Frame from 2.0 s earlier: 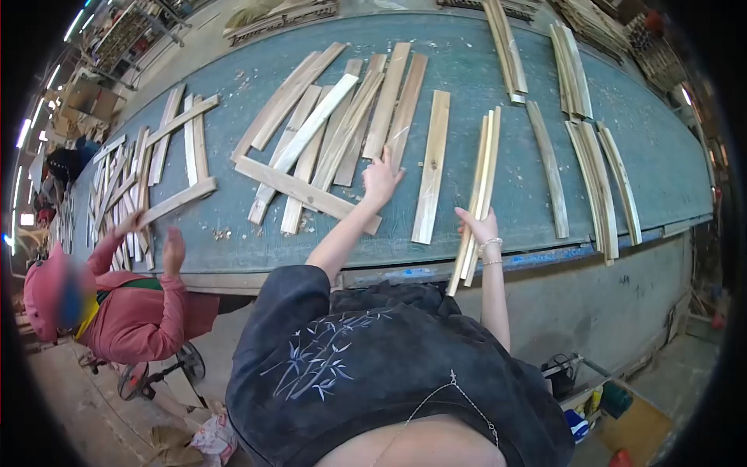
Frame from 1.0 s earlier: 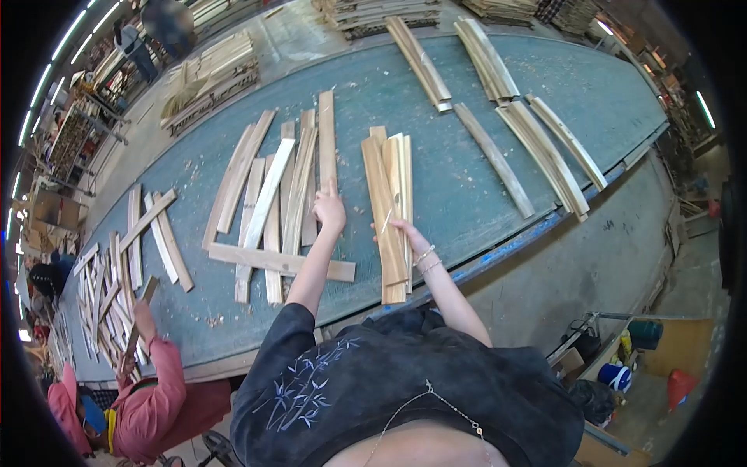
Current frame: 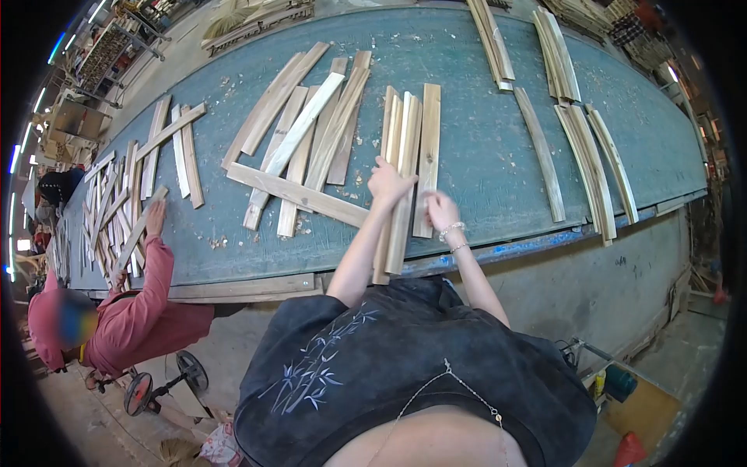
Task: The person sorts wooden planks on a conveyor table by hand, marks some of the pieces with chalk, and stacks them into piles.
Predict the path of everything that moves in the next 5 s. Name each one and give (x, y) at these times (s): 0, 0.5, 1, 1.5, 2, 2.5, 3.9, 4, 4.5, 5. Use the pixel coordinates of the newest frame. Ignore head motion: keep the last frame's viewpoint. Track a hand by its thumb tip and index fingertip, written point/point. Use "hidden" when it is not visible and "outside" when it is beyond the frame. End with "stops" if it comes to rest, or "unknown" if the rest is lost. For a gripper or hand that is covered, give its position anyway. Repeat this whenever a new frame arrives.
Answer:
bundle of wooden slats: (397, 181) (386, 118) (434, 50) stops
pale knotty plank: (428, 158) (458, 147) (547, 103) (554, 138) (548, 153) (522, 204) (497, 197) stops
grey-brown plank: (542, 154) (542, 154) (542, 154) (540, 143) (536, 153) (513, 202) hidden hidden hidden hidden
long tan plank: (298, 195) (298, 195) (298, 195) (298, 195) (298, 195) (298, 195) (337, 230) (342, 235) (270, 125) (272, 159)
light wooden plank: hidden hidden hidden hidden hidden hidden hidden hidden (250, 221) (224, 268)
left hand: (416, 179)/(378, 163) (394, 95)/(383, 103) (439, 31)/(428, 37) (428, 35)/(406, 34) (343, 198)/(330, 186) (476, 257)/(479, 251) (359, 330)/(362, 310) (297, 274)/(293, 259) (236, 245)/(221, 232) (202, 314)/(187, 302)
right hand: (422, 195)/(428, 192) (446, 187)/(459, 173) (536, 181)/(555, 169) (546, 209)/(572, 193) (536, 205)/(551, 203) (506, 262)/(522, 261) (364, 280)/(365, 248) (388, 287)/(384, 258) (302, 166)/(301, 140) (311, 196)/(307, 168)

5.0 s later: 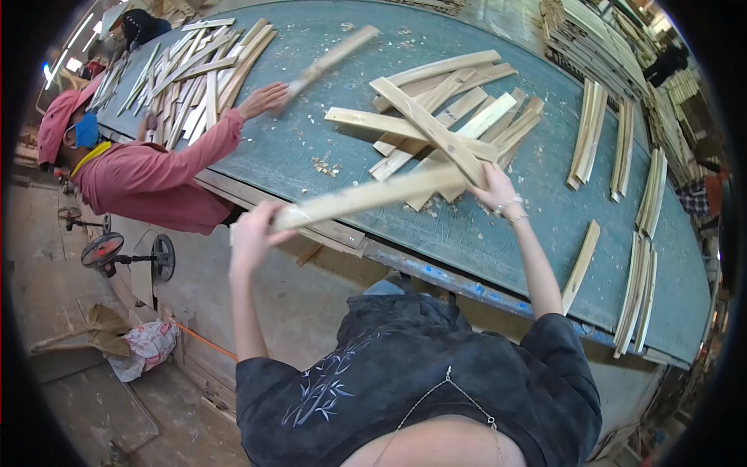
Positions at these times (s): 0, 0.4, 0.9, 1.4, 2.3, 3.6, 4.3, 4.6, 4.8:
long tan plank: (432, 131) (486, 217) (528, 239) (461, 213) hidden hidden hidden hidden hidden
light wooden plank: (356, 201) (452, 135) (470, 185) (464, 215) hidden hidden hidden hidden hidden
yellowish wooden plank: (403, 128) (403, 128) (481, 229) (457, 224) hidden hidden hidden hidden hidden
white wooden plank: (422, 111) (422, 111) (422, 111) (422, 111) (519, 269) (565, 256) stops
bundle of wooden slats: hidden hidden hidden (480, 227) (507, 215) (524, 190) (524, 237) (523, 238) (532, 235)
brown wooden plank: hidden hidden hidden hidden hidden (550, 132) (550, 132) (520, 147) (514, 141)
left hand: (292, 233)/(278, 209) (392, 171)/(381, 155) (407, 220)/(422, 180) (447, 261)/(442, 261) (470, 251)/(460, 218) (480, 242)/(478, 219) (507, 226)/(491, 227) (492, 189)/(489, 165) (480, 171)/(480, 158)
right hand: (471, 189)/(481, 165) (517, 287)/(530, 262) (549, 307)/(565, 285) (439, 266)/(458, 261) (517, 270)/(535, 255) (551, 267)/(577, 256) (499, 236)/(499, 236) (499, 236)/(504, 237) (530, 248)/(553, 243)

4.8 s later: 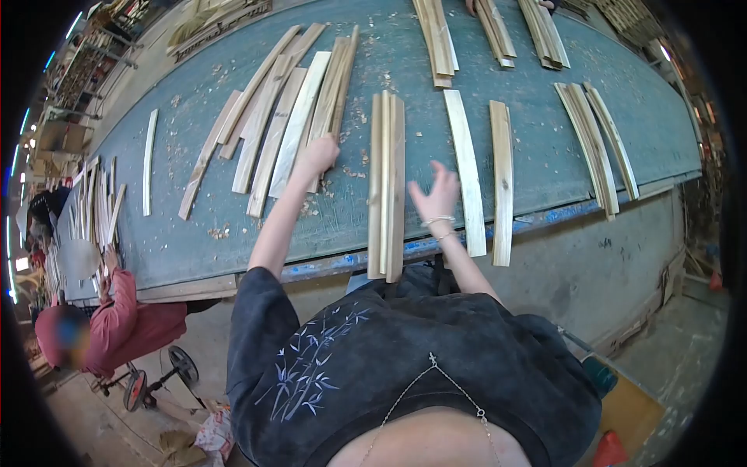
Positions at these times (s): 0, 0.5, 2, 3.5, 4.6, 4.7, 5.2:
white wooden plank: (467, 170) (448, 177) (465, 175) stops
bundle of wooden slats: (386, 187) (386, 187) (372, 186) (348, 186) (360, 178) (361, 176) (359, 167)
brown wooden plank: (342, 93) (419, 146) hidden hidden hidden hidden hidden
whitish wooden plank: (299, 123) (299, 123) (339, 151) (362, 176) hidden hidden hidden
orange-tan plank: hidden (285, 172) (285, 172) (288, 132) (358, 132) (360, 125) (350, 147)
left hand: (332, 143)/(325, 131) (434, 202)/(436, 212) (340, 184)/(346, 182) (301, 195)/(275, 177) (384, 163)/(351, 150) (382, 159)/(351, 149) (355, 163)/(353, 160)
right hand: (413, 185)/(437, 164) (446, 178)/(444, 177) (388, 175)/(381, 178) (392, 175)/(346, 179) (392, 176)/(353, 179) (392, 174)/(351, 180) (356, 179)/(354, 180)

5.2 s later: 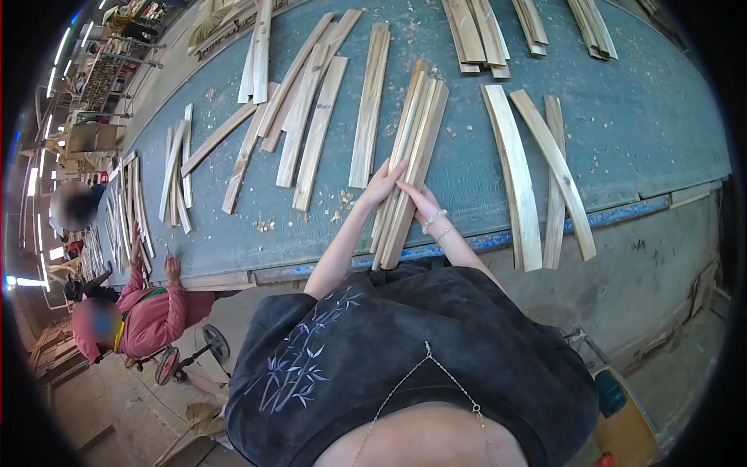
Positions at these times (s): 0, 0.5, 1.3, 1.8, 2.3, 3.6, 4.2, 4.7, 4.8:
bundle of wooden slats: (410, 166) (421, 174) (431, 171) (403, 173) (409, 170) (402, 168) (457, 43) (455, 15) (446, 28)
whitish wooden plank: hidden (342, 161) (254, 213) stops
orange-tan plank: (400, 146) (326, 175) hidden hidden hidden hidden hidden hidden hidden
olive-tan wooden slats: (369, 105) (369, 105) (369, 105) (369, 105) (369, 105) (369, 105) (369, 105) (363, 91) (357, 107)
beige wooden plank: (299, 117) (299, 117) (304, 112) (372, 156) hidden hidden hidden hidden hidden
tan wooden plank: hidden hidden (283, 88) (283, 88) (295, 74) (368, 152) hidden hidden hidden
left hand: (404, 160)/(401, 156) (326, 177)/(329, 178) (296, 163)/(275, 153) (339, 207)/(340, 210) (293, 123)/(282, 109) (396, 171)/(371, 147) (391, 73)/(366, 57) (360, 116)/(340, 93) (357, 120)/(345, 109)
right hand: (406, 177)/(403, 176) (393, 185)/(410, 179) (390, 186)/(410, 184) (368, 173)/(359, 169) (374, 170)/(369, 171) (364, 197)/(403, 169) (429, 68)/(450, 54) (442, 3)/(459, 13) (455, 4)/(476, 2)

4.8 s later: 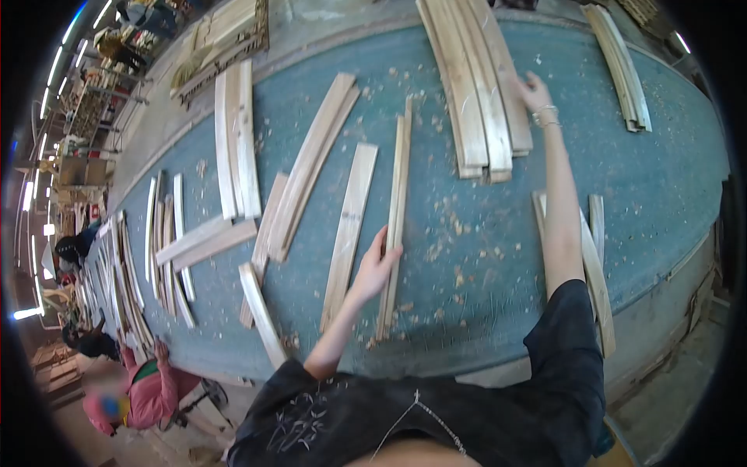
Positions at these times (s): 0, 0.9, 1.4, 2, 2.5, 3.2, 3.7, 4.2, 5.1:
whitish wooden plank: (264, 315) (264, 315) (275, 315) (321, 378) (425, 332) (463, 403) (408, 451) (313, 411) (299, 403)
orange-tan plank: hidden hidden hidden hidden (431, 355) (455, 403) (391, 451) (288, 415) (309, 398)
olive-tan wooden slats: (394, 222) (394, 332) stops
left hand: (400, 250)/(382, 228) (375, 374)/(343, 354) (306, 389)/(273, 381) (382, 442)/(372, 434) (459, 405)/(443, 396) (450, 452)/(442, 443) outside outside/(335, 457) (319, 442)/(329, 434)
right hand: (510, 78)/(527, 73) (493, 380)/(500, 378) (442, 408)/(446, 404) (537, 403)/(537, 399) (521, 396)/(518, 393) (489, 434)/(488, 420) (402, 417)/(400, 411) (347, 394)/(353, 386) (283, 394)/(282, 387)

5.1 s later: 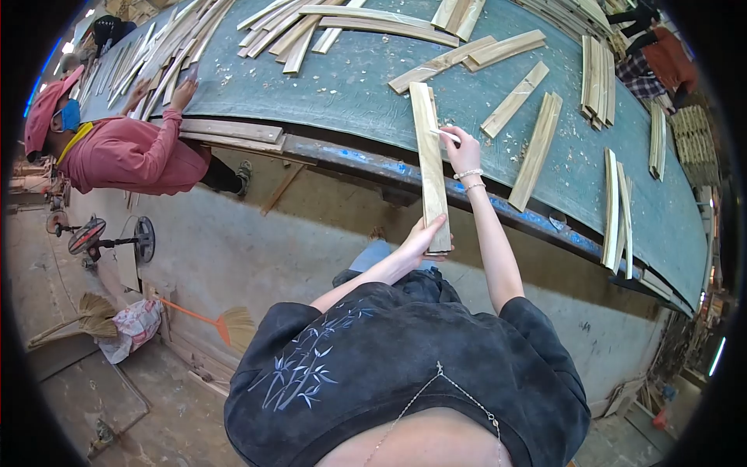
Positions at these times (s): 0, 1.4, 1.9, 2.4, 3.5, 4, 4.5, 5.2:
whitish wooden plank: (431, 166) (367, 146) (367, 146) (367, 146) (361, 134) (347, 140) (334, 137) (349, 99)
orange-tan plank: (440, 169) (408, 154) (414, 176) (405, 177) (408, 153) stops
left hand: (444, 215)/(442, 220) (406, 198)/(409, 204) (393, 199)/(421, 234) (384, 198)/(412, 231) (409, 190)/(402, 160) (342, 174)/(346, 181) (323, 167)/(349, 185) (335, 148)/(346, 171)
right hand: (442, 136)/(443, 130) (425, 178)/(426, 174) (380, 163)/(375, 155) (433, 151)/(434, 147) (413, 146)/(416, 144) (402, 137)/(405, 138) (411, 81)/(413, 78) (411, 180)/(408, 179)

